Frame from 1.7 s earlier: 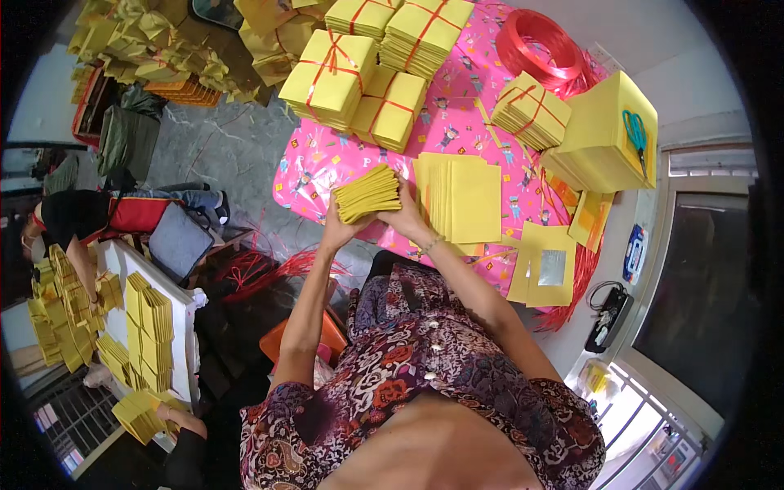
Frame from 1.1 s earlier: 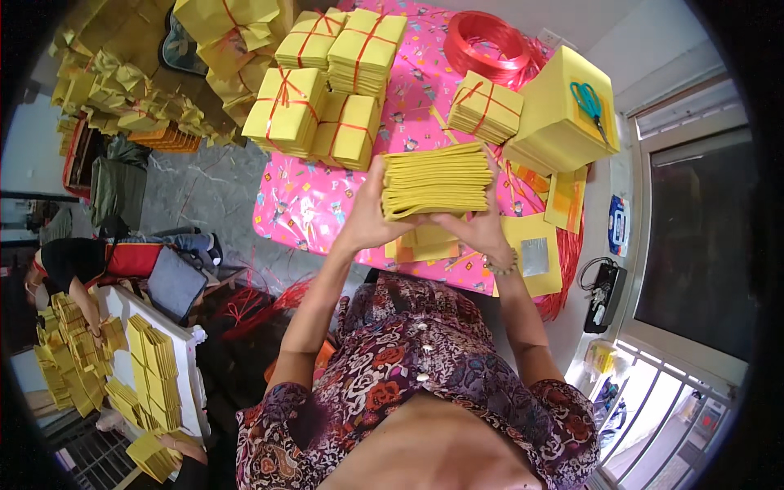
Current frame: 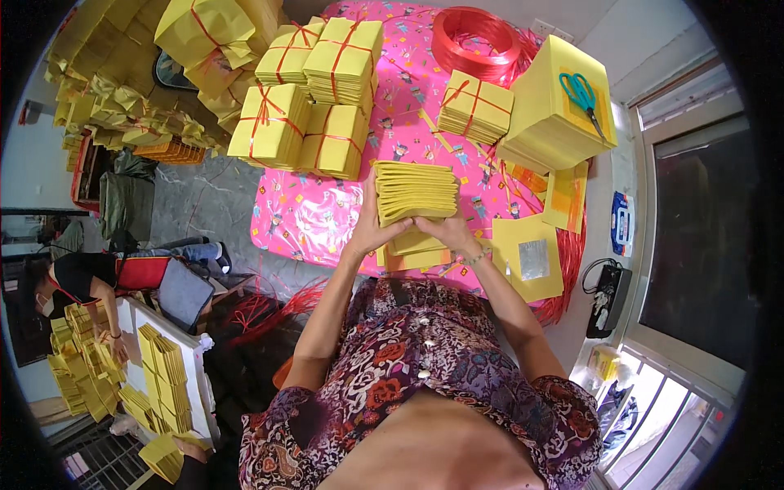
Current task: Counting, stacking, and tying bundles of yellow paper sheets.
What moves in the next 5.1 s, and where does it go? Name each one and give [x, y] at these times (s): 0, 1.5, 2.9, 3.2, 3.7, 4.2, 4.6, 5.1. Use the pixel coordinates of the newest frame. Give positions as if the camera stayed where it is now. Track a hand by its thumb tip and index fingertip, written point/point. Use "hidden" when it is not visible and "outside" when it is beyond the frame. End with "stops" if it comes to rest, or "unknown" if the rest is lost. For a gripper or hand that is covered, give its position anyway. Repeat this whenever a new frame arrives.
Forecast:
stack of folded yellow paper: [416, 194] [417, 198] [415, 196] [424, 173] [449, 172] [449, 204] [440, 240] [449, 201]
left hand: [410, 222]/[378, 167] [395, 171]/[394, 162] [397, 185]/[370, 149] [403, 210]/[379, 131] [433, 210]/[417, 141] [438, 210]/[425, 164] [444, 245]/[450, 201] [373, 180]/[408, 160]
right hand: [415, 223]/[436, 178] [412, 223]/[436, 175] [412, 217]/[435, 174] [424, 193]/[434, 163] [463, 186]/[461, 165] [494, 194]/[495, 173] [462, 245]/[457, 183] [469, 228]/[477, 194]

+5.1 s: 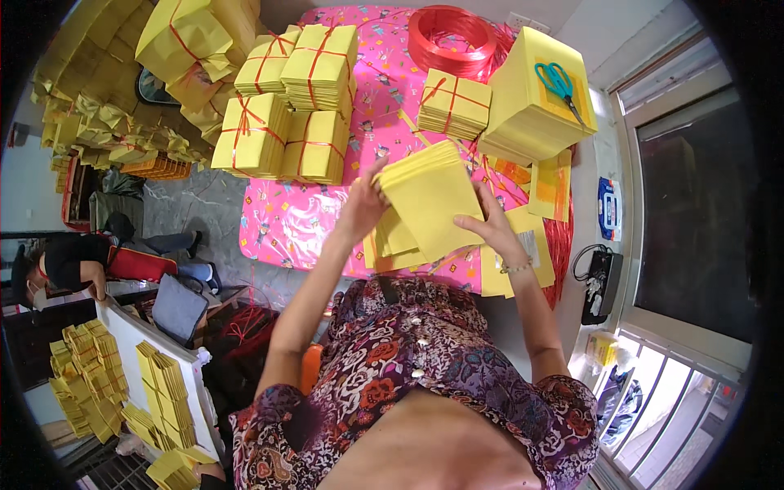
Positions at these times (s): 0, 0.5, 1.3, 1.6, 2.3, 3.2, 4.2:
stack of folded yellow paper: [431, 198] [414, 207] [418, 214] [414, 213] [407, 208] [397, 206] [395, 208]
left hand: [354, 182]/[388, 161] [411, 227]/[392, 190] [357, 208]/[354, 202] [377, 212]/[370, 208] [387, 208]/[363, 194] [356, 207]/[372, 198] [355, 203]/[367, 195]
right hand: [453, 223]/[459, 190] [430, 240]/[453, 179] [441, 197]/[434, 191] [426, 197]/[420, 191] [423, 190]/[417, 188] [427, 194]/[409, 190] [430, 182]/[411, 177]

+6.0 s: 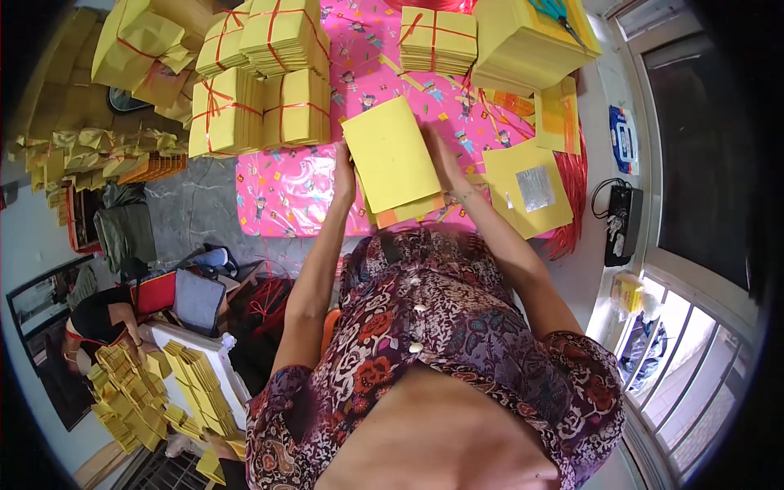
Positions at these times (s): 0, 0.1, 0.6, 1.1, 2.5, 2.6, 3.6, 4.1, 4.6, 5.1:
red ribbon strand: hidden hidden hidden hidden [481, 105] [480, 102] [483, 124] [456, 163] [530, 177] [400, 100]
left hand: [335, 142]/[355, 132] [330, 136]/[349, 128] [357, 101]/[371, 126] [371, 110]/[380, 131] [335, 102]/[345, 102] [327, 103]/[333, 97] [469, 165]/[477, 161] [394, 71]/[420, 73] [532, 220]/[532, 245] [252, 121]/[274, 89]
right hand: [430, 132]/[417, 127] [448, 148]/[445, 142] [413, 223]/[411, 219] [399, 206]/[391, 190] [484, 130]/[488, 132] [485, 119]/[489, 121] [485, 151]/[495, 154] [481, 180]/[492, 185] [539, 172]/[529, 179] [519, 108]/[525, 101]

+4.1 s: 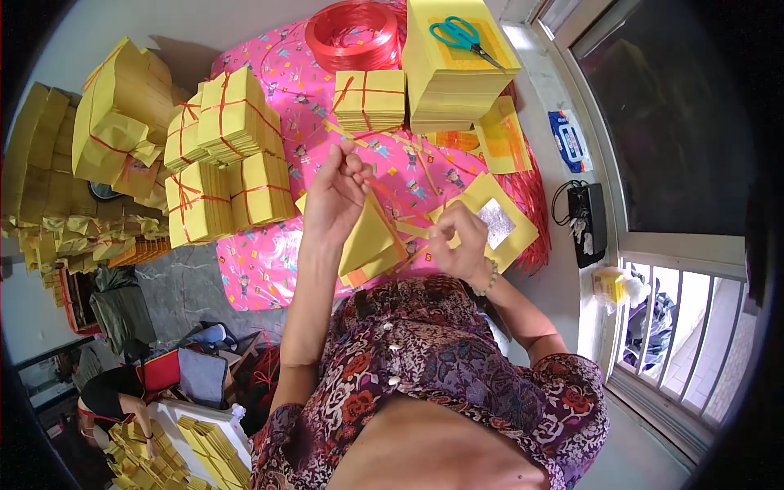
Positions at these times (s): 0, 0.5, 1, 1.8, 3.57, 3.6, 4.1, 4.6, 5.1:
stack of folded yellow paper: [365, 236] [365, 236] [365, 236] [365, 236] [377, 225] [377, 225] [379, 222] stops
red ribbon strand: [402, 220] [469, 219] [333, 184] [341, 212] [375, 225] [375, 225] [377, 222] [379, 216] [347, 249]
left hand: [331, 149]/[354, 146] [471, 261]/[480, 281] [217, 224]/[228, 195] [294, 221]/[309, 202] [330, 245]/[342, 242] [330, 246]/[342, 243] [336, 242]/[347, 243] [339, 233]/[350, 226] [308, 215]/[324, 212]
right hand: [430, 229]/[440, 232] [481, 209]/[474, 217] [447, 157]/[452, 148] [377, 197]/[366, 214] [396, 200]/[396, 203] [396, 200]/[395, 203] [397, 189]/[387, 200] [403, 192]/[397, 198] [389, 171]/[381, 176]

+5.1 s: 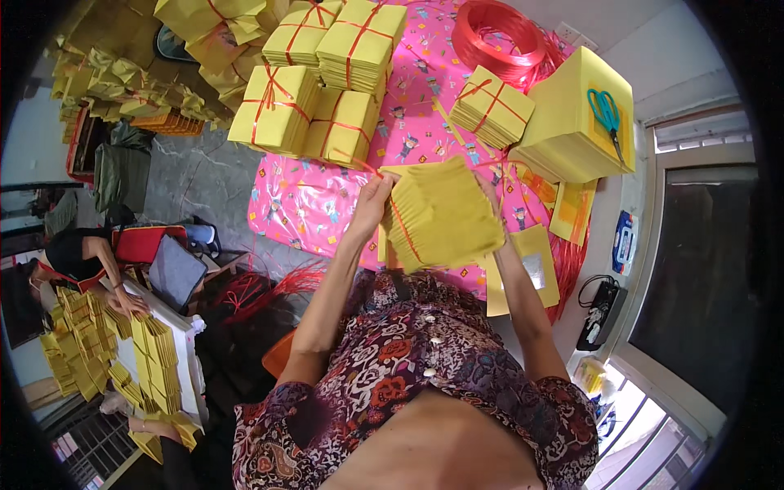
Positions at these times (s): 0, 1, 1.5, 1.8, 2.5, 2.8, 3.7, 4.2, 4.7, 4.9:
stack of folded yellow paper: [443, 214] [434, 218] [431, 227] stops
red ribbon strand: [402, 227] [431, 180] [424, 202] [426, 209] [426, 210] [426, 209] [413, 207] [419, 194] [418, 185] [419, 186]
left hand: [387, 177]/[403, 183] [422, 201]/[422, 192] [424, 202]/[426, 191] [429, 207]/[432, 198] [430, 209]/[434, 200] [431, 211]/[434, 201] [424, 202]/[427, 195] [423, 197]/[418, 192] stops
right hand: [474, 178]/[463, 178] [431, 175]/[430, 172] [434, 204]/[440, 191] [426, 253]/[440, 210] [422, 254]/[441, 190] [423, 254]/[441, 191] [418, 249]/[439, 194] [428, 218]/[435, 186] [432, 187]/[431, 181] [425, 189]/[426, 187]

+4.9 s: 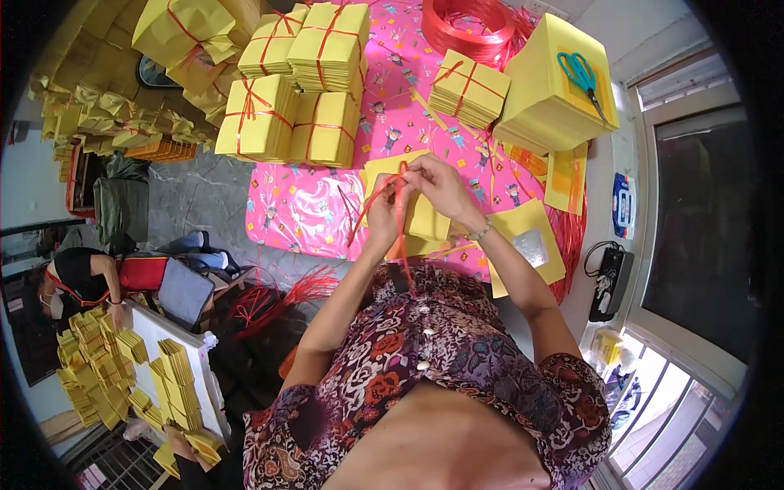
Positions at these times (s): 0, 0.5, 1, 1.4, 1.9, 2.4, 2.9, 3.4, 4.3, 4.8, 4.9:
stack of folded yellow paper: [419, 212] [419, 212] [419, 211] [413, 213] [411, 212] [417, 205] [416, 203] [408, 203] [406, 204] [397, 201] [398, 195]
red ribbon strand: [402, 175] [408, 183] [409, 188] [410, 196] [411, 193] [413, 196] [411, 197] [411, 196] [408, 197] [389, 198] [394, 195]
left hand: [407, 186]/[404, 180] [405, 185]/[407, 181] [407, 196]/[406, 191] [404, 215]/[406, 210] [404, 220]/[403, 214] [402, 217]/[402, 213] [398, 214]/[398, 212] [341, 182]/[346, 178] [370, 187]/[372, 187] [348, 169]/[359, 170] [342, 159]/[353, 164]
right hand: [407, 177]/[408, 175] [419, 169]/[416, 167] [412, 167]/[416, 166] [419, 167]/[423, 167] [445, 183]/[446, 183] [464, 214]/[461, 219] [455, 218]/[451, 219] [456, 212]/[448, 210] [450, 209]/[447, 211] [459, 187]/[459, 188] [459, 177]/[458, 176]

